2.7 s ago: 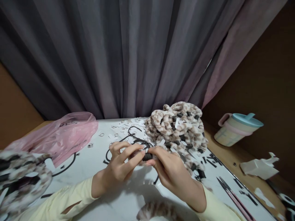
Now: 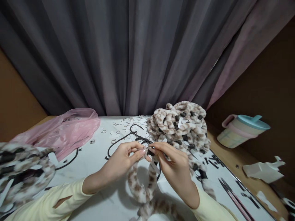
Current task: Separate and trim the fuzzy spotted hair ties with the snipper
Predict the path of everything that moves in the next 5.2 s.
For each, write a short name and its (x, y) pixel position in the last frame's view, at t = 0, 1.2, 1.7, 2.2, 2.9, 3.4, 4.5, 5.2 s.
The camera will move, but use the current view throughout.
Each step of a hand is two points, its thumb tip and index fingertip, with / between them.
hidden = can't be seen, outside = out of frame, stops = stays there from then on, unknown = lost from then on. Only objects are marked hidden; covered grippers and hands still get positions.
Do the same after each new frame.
fuzzy spotted hair tie with black cord wrap: (142, 178) (155, 182) (141, 161) (139, 168) (139, 168) (140, 164) (146, 161) (147, 160)
left hand: (148, 150)/(148, 155) (152, 192)/(157, 196) (150, 152)/(140, 168) (149, 159)/(144, 166) (150, 162)/(147, 166) (146, 157)/(149, 161) (147, 157)/(137, 173) (145, 155)/(147, 162)
right hand: (157, 149)/(151, 151) (158, 182)/(151, 177) (154, 161)/(145, 158) (156, 161)/(155, 152) (157, 159)/(152, 147) (159, 162)/(153, 151) (156, 160)/(145, 156) (157, 161)/(147, 156)

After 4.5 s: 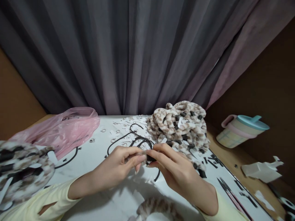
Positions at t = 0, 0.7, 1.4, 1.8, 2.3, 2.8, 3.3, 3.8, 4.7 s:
fuzzy spotted hair tie with black cord wrap: (146, 160) (147, 158) (142, 165) (140, 169) (142, 161) (146, 160) (150, 158) (149, 155) (141, 164)
left hand: (147, 155)/(137, 172) (145, 154)/(147, 161) (145, 146)/(136, 161) (145, 147)/(136, 161) (142, 151)/(138, 162) (144, 153)/(143, 159) (144, 158)/(147, 164) (146, 158)/(148, 161) (149, 154)/(148, 157)
right hand: (156, 159)/(145, 154) (157, 160)/(147, 154) (157, 156)/(147, 149) (157, 158)/(145, 159) (162, 160)/(148, 166) (161, 153)/(149, 155) (150, 154)/(150, 154) (154, 154)/(159, 141) (149, 156)/(151, 150)

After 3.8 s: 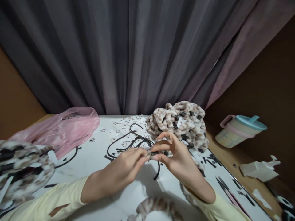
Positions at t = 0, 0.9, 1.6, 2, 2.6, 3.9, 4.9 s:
fuzzy spotted hair tie with black cord wrap: (148, 155) (141, 163) (147, 164) (148, 163) (145, 170) (143, 173) (142, 172)
left hand: (146, 157)/(148, 160) (149, 153)/(148, 156) (144, 158)/(152, 153) (143, 158)/(152, 151) (143, 159)/(151, 156) (147, 150)/(143, 160) (144, 147)/(143, 155)
right hand: (153, 154)/(159, 141) (149, 156)/(150, 149) (154, 155)/(151, 148) (155, 157)/(150, 151) (156, 156)/(147, 155) (155, 154)/(148, 149) (161, 154)/(153, 165)

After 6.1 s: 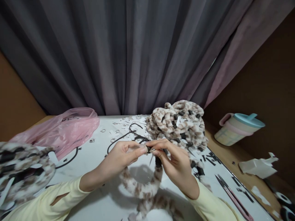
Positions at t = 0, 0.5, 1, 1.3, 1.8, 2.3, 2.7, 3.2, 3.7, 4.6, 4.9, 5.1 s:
fuzzy spotted hair tie with black cord wrap: (142, 174) (139, 167) (143, 167) (145, 166) (148, 165) (145, 178) (152, 166) (148, 164) (147, 166) (145, 164) stops
left hand: (148, 147)/(143, 157) (145, 150)/(144, 156) (144, 155)/(145, 157) (143, 158)/(146, 160) (145, 173)/(151, 170) (160, 163)/(160, 178) (170, 178)/(169, 180) (169, 177)/(161, 180) (168, 178)/(163, 184) (162, 164)/(157, 176) stops
right hand: (155, 148)/(153, 152) (161, 153)/(154, 163) (157, 148)/(152, 155) (153, 148)/(150, 155) (149, 162)/(154, 149) (162, 168)/(162, 159) (166, 175)/(165, 154) (167, 176)/(164, 153) (166, 177)/(160, 158) (159, 176)/(161, 186) (159, 177)/(161, 186) (161, 175)/(163, 186)

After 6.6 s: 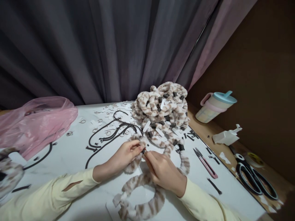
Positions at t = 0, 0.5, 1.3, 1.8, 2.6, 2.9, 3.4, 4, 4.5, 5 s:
fuzzy spotted hair tie with black cord wrap: (136, 152) (136, 152) (136, 146) (138, 147) (133, 137) stops
small white glue bottle with nozzle: (226, 138) (226, 138) (226, 138) (228, 136) (172, 158) (160, 157) (157, 156) stops
left hand: (147, 145)/(139, 153) (146, 144)/(139, 151) (150, 155)/(144, 164) (147, 161)/(145, 169) (144, 145)/(141, 158) stops
right hand: (148, 160)/(146, 166) (144, 157)/(145, 163) (170, 150)/(170, 144) (222, 133)/(230, 133) (179, 161)/(172, 154) (167, 160)/(161, 156) (164, 158)/(159, 157) stops

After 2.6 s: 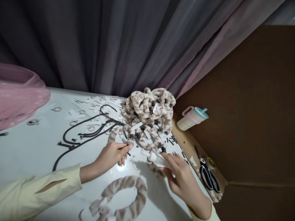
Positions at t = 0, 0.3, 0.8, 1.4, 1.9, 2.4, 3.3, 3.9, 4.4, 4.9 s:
small white glue bottle with nozzle: (159, 160) (148, 159) (145, 158) stops
right hand: (165, 164)/(159, 156) (153, 162)/(148, 158) (150, 160)/(145, 159) (151, 160)/(144, 158) (150, 159)/(146, 159) (150, 159)/(146, 159) (150, 158)/(146, 159) (151, 159)/(145, 159) stops

